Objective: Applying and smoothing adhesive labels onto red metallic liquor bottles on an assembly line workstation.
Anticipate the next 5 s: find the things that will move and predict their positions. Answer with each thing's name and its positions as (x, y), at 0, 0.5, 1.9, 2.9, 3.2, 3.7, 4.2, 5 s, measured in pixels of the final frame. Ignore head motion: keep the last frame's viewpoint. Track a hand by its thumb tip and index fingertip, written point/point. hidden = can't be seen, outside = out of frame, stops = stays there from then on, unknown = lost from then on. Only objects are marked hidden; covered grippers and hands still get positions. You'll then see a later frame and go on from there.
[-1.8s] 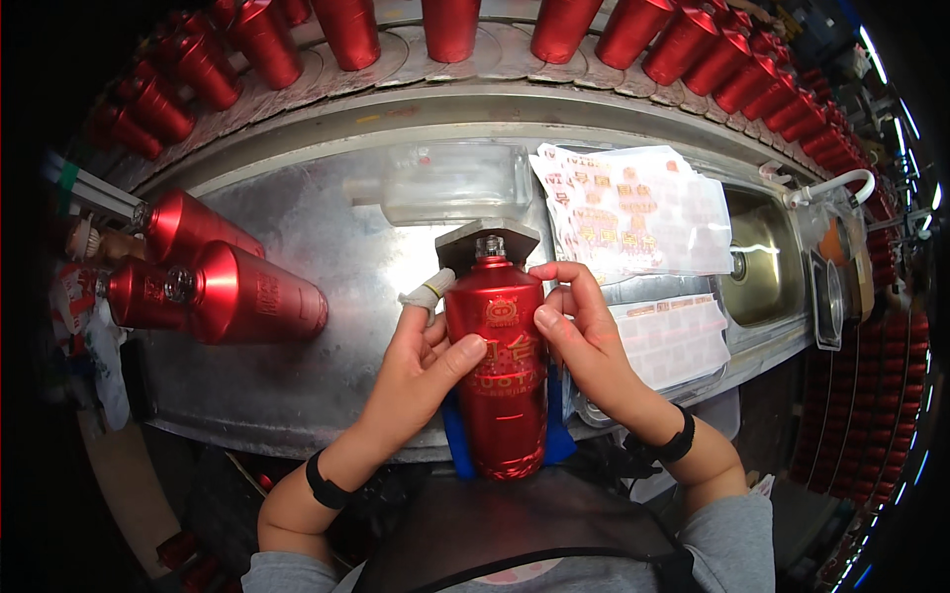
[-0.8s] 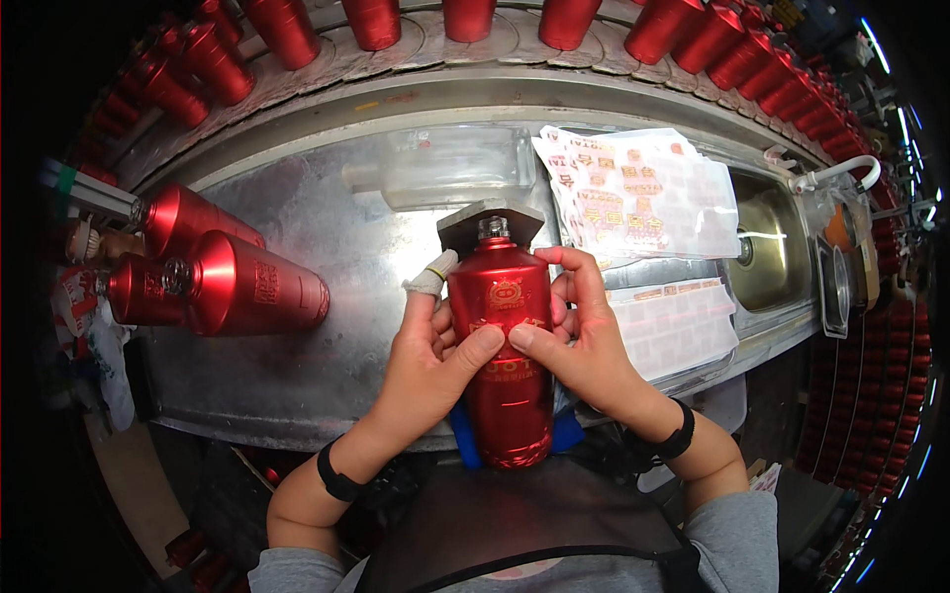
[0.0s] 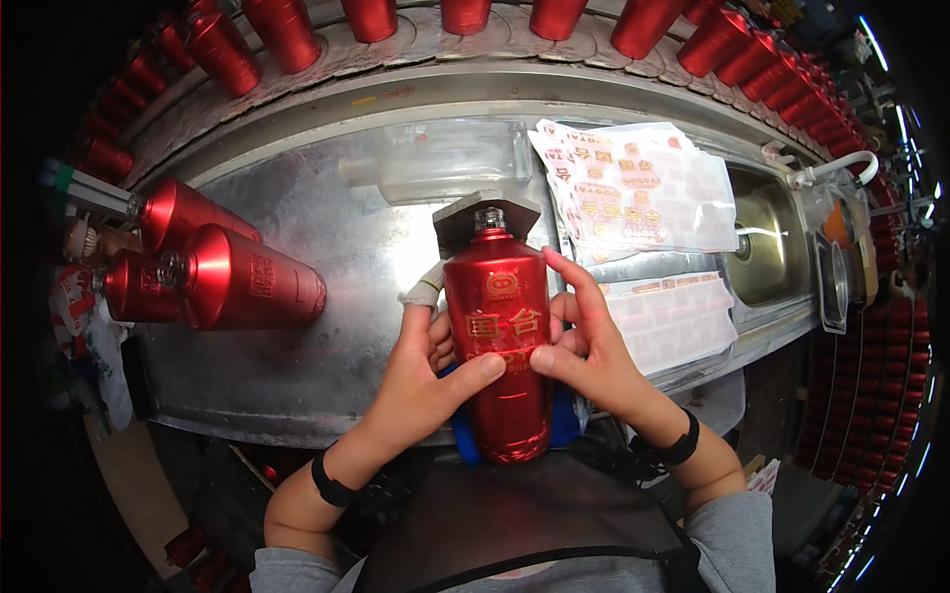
blue squeegee card: hidden (580, 400) (612, 329) (560, 304) (546, 407) (603, 342) (609, 357) (556, 354)
left hand: (501, 360)/(455, 271) (513, 356)/(459, 268) (507, 373)/(462, 275) (514, 371)/(474, 285) (490, 358)/(459, 275) (501, 355)/(458, 274) (493, 349)/(463, 273) (474, 350)/(467, 288)
right hand: (530, 355)/(550, 254) (539, 344)/(550, 253) (598, 274)/(579, 253) (561, 317)/(562, 291) (556, 429)/(555, 422) (591, 327)/(608, 313) (590, 352)/(612, 338) (564, 377)/(548, 360)

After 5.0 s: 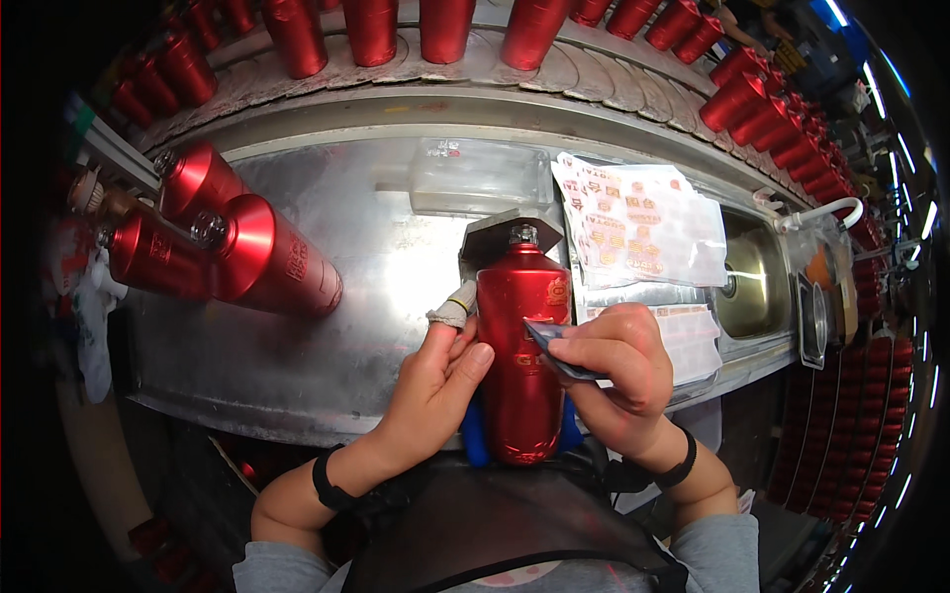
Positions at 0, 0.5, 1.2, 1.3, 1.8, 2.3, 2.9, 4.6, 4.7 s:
blue squeegee card: (561, 348) (555, 335) (605, 340) (597, 347) (600, 349) (581, 281) (605, 304) (556, 394) (566, 380)
left hand: (484, 347)/(480, 295) (485, 343)/(480, 294) (519, 382)/(522, 328) (532, 378)/(533, 329) (516, 389)/(525, 346) (538, 370)/(493, 270) (531, 358)/(532, 284) (501, 346)/(465, 269) (501, 347)/(466, 269)
right hand: (566, 375)/(557, 349) (556, 384)/(551, 366) (599, 323)/(614, 313) (594, 329)/(609, 318) (596, 338)/(612, 325) (578, 270)/(589, 253) (601, 285)/(614, 276) (563, 424)/(565, 414) (569, 421)/(572, 410)

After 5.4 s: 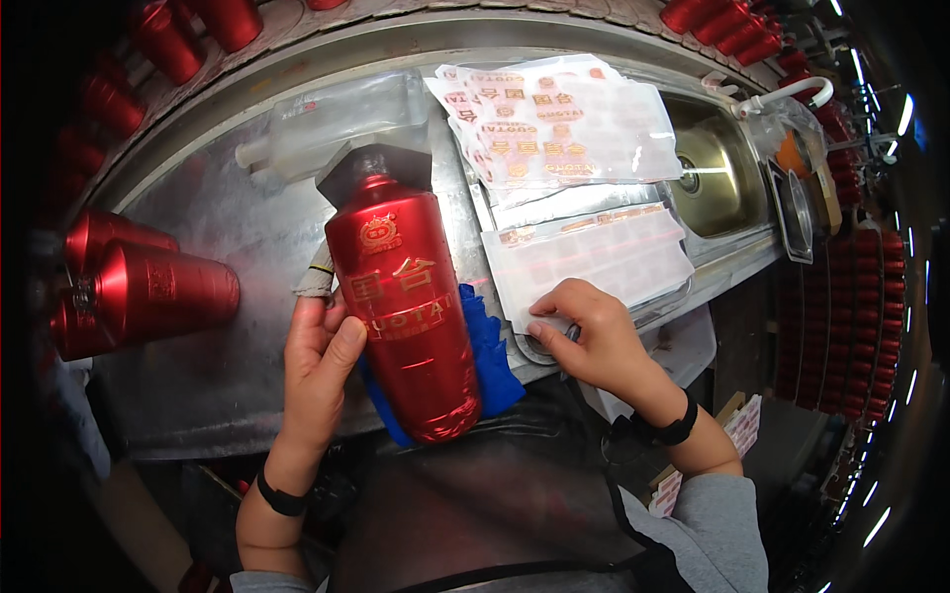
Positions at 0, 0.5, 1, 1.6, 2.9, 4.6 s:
blue squeegee card: (573, 332) (570, 332) (609, 304) hidden (695, 262) (521, 385)
translucent white cover sheet: (589, 262) (582, 260) (602, 247) (681, 241) hidden hidden
small square gold label: hidden hidden hidden hidden (674, 210) (430, 369)
left hand: (356, 317)/(333, 246) (356, 318)/(334, 250) (350, 320)/(343, 260) (351, 315)/(340, 255) (343, 316)/(348, 264) (431, 398)/(344, 277)
right hand: (535, 335)/(542, 313) (536, 333)/(541, 315) (591, 292)/(596, 290) (681, 259)/(692, 249) (685, 220)/(693, 223) (462, 382)/(473, 343)

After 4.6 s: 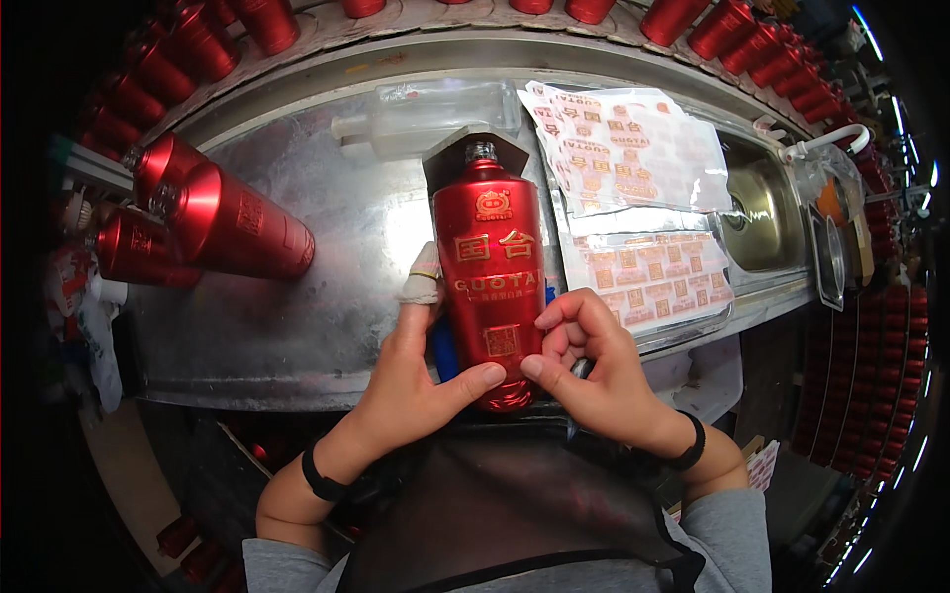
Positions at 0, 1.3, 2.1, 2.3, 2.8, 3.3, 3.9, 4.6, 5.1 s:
blue squeegee card: (580, 368) (573, 364) (566, 351) (565, 350) (575, 362) (580, 359) (581, 357) (572, 357) (576, 365)
right hand: (528, 358)/(543, 325) (512, 373)/(549, 313) (503, 345)/(553, 311) (503, 347)/(550, 309) (517, 374)/(552, 316) (526, 368)/(551, 315) (529, 367)/(552, 314) (514, 365)/(553, 309) (517, 381)/(555, 313)

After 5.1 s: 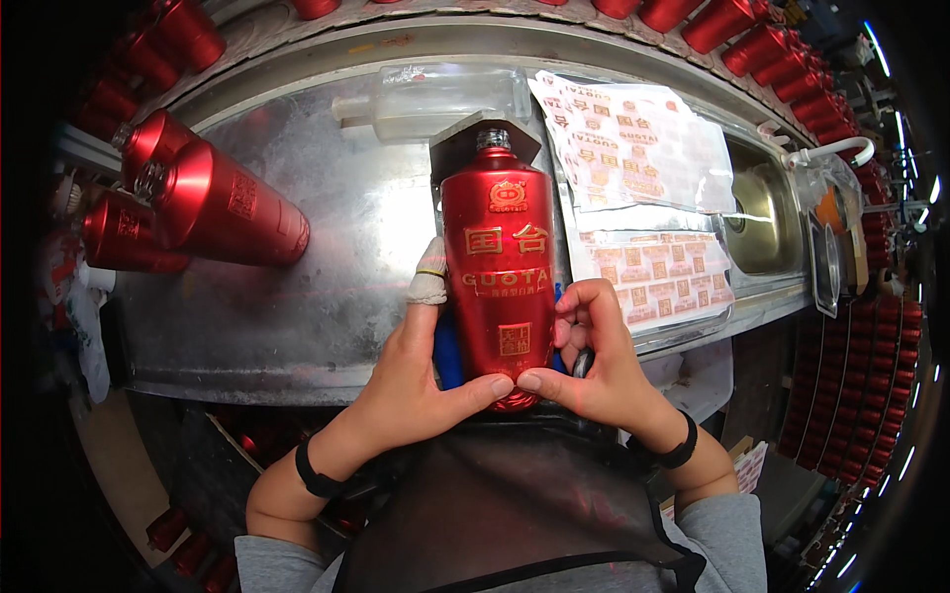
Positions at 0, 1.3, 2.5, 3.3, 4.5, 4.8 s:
blue squeegee card: (582, 363) hidden (595, 321) (542, 394) (588, 363) (586, 366)
left hand: (509, 381)/(447, 243) (506, 330)/(455, 223) (502, 375)/(444, 245) (501, 374)/(447, 245) (498, 398)/(506, 334) (509, 392)/(517, 347)
right hand: (521, 379)/(562, 309) (522, 328)/(562, 305) (594, 310)/(605, 273) (563, 415)/(544, 410) (582, 351)/(600, 329) (570, 359)/(587, 338)

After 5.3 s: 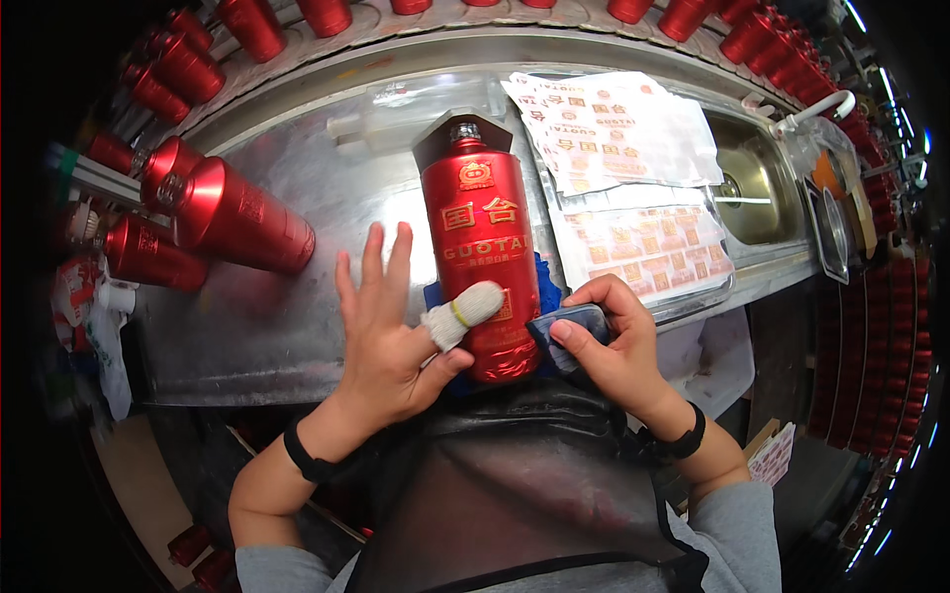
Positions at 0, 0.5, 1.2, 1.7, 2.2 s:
blue squeegee card: (570, 332) (578, 343) (580, 292) (516, 343) (568, 323)
left hand: (472, 349)/(472, 300) (493, 384)/(498, 348) (484, 339)/(491, 290) (424, 320)/(423, 262) (440, 146)/(463, 165)
right hand: (554, 327)/(566, 308) (564, 334)/(580, 310) (560, 275)/(577, 256) (536, 384)/(513, 382) (544, 365)/(554, 309)

